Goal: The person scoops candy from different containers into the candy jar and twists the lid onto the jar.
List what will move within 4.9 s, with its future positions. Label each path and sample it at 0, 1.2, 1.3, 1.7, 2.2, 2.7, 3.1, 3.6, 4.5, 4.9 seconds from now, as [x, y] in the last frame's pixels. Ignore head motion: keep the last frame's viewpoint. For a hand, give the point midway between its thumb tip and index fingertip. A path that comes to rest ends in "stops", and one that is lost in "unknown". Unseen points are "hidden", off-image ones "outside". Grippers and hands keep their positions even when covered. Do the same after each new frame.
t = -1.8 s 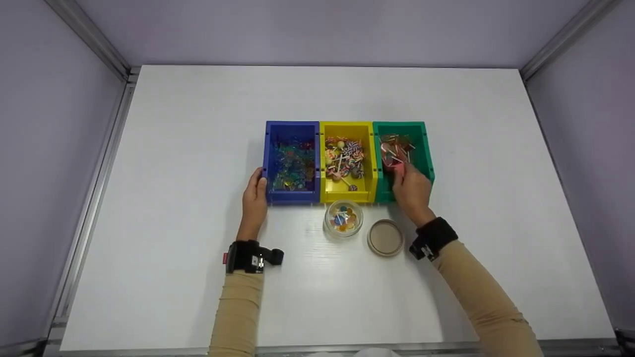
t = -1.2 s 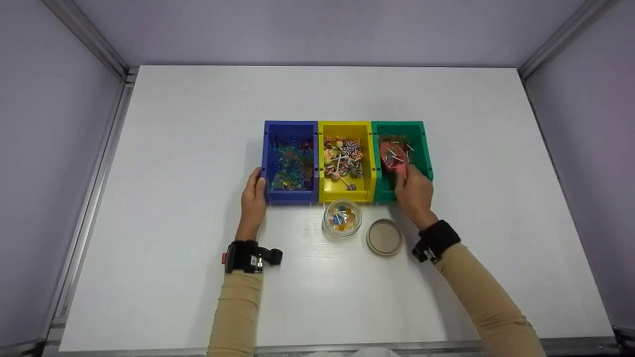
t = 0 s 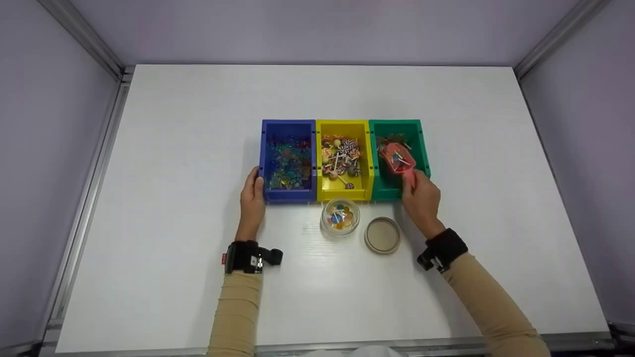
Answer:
red plastic scoop: [400, 161] [407, 166] [406, 166] [407, 169] [405, 174] [398, 184] [391, 193] [379, 209] [368, 220] [371, 220]
scoopful of multicolored lollipops: [399, 159] [405, 164] [404, 164] [405, 167] [403, 172] [396, 181] [388, 191] [376, 207] [362, 219] [355, 220]
left hand: [261, 170] [264, 173] [265, 176] [279, 185] [318, 199] [339, 212] stops
right hand: [405, 172] [415, 179] [415, 180] [415, 182] [413, 187] [409, 197] [403, 204] [393, 218] [384, 227] [386, 228]

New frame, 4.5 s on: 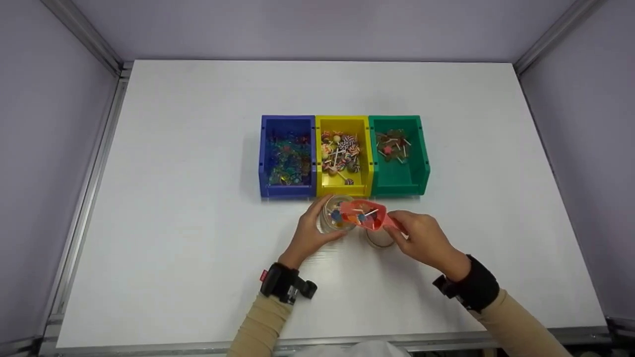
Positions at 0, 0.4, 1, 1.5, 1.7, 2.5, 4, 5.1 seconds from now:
red plastic scoop: [368, 215] [371, 215] [370, 214] [370, 216] [369, 217] [370, 216] [392, 201] [410, 176]
scoopful of multicolored lollipops: [362, 214] [355, 215] [340, 214] stops
right hand: [384, 223] [386, 224] [387, 222] [386, 223] [386, 223] [386, 223] [408, 209] [424, 185]

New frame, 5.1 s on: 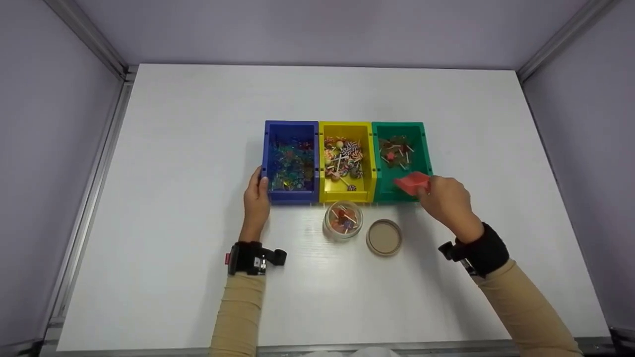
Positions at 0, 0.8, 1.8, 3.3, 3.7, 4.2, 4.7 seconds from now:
red plastic scoop: [413, 183] [409, 184] [405, 177] [404, 160] stops
right hand: [427, 193] [418, 188] [407, 181] [411, 172] [410, 171] stops

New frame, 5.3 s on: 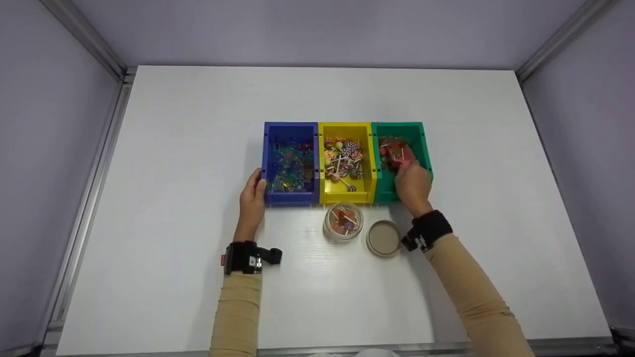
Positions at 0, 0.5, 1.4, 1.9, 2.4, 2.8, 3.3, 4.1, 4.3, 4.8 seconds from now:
scoopful of orange lollipops: hidden hidden hidden [393, 148] [392, 148] [393, 149] [395, 149] [397, 157] [400, 158] [402, 161]
right hand: [404, 165] [403, 165] [400, 163] [400, 162] [399, 162] [401, 164] [403, 166] [408, 175] [409, 176] [413, 180]

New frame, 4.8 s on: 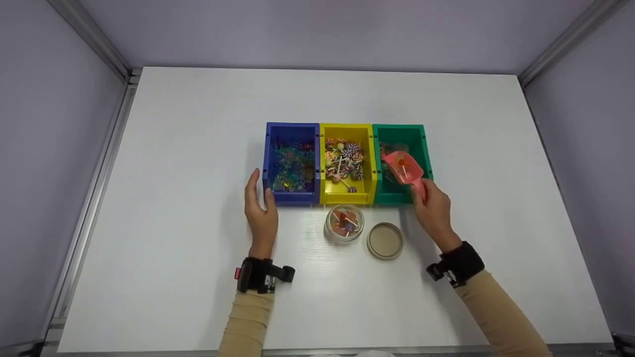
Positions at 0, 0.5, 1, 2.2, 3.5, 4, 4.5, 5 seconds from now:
red plastic scoop: [405, 169] [411, 175] [409, 183] [380, 211] [373, 226] stops
scoopful of orange lollipops: [402, 164] [407, 170] [404, 178] [373, 206] [346, 220] stops
left hand: [266, 179] [300, 194] [337, 215] [345, 219] stops
right hand: [413, 182] [420, 190] [419, 198] [395, 220] [391, 233] [392, 231] [385, 222] [392, 227]

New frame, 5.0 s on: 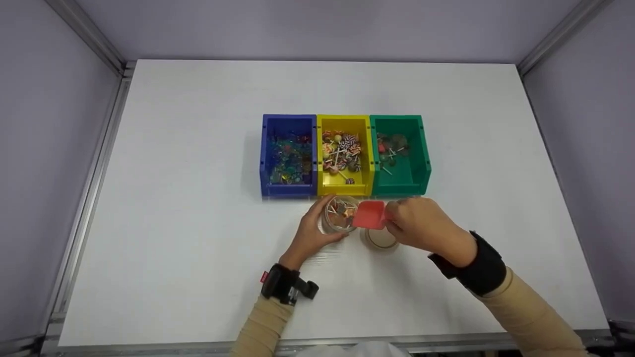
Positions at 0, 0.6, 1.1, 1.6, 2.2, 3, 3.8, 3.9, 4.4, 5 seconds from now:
red plastic scoop: [371, 214] [375, 215] [383, 209] [402, 191] [408, 177] [395, 177] [395, 166] [394, 166] [393, 165] [391, 155]
left hand: [341, 211] [286, 182] [263, 167] stops
right hand: [389, 218] [393, 221] [401, 217] [420, 199] [425, 185] [400, 178] [409, 170] [408, 170] [407, 170] [399, 165]

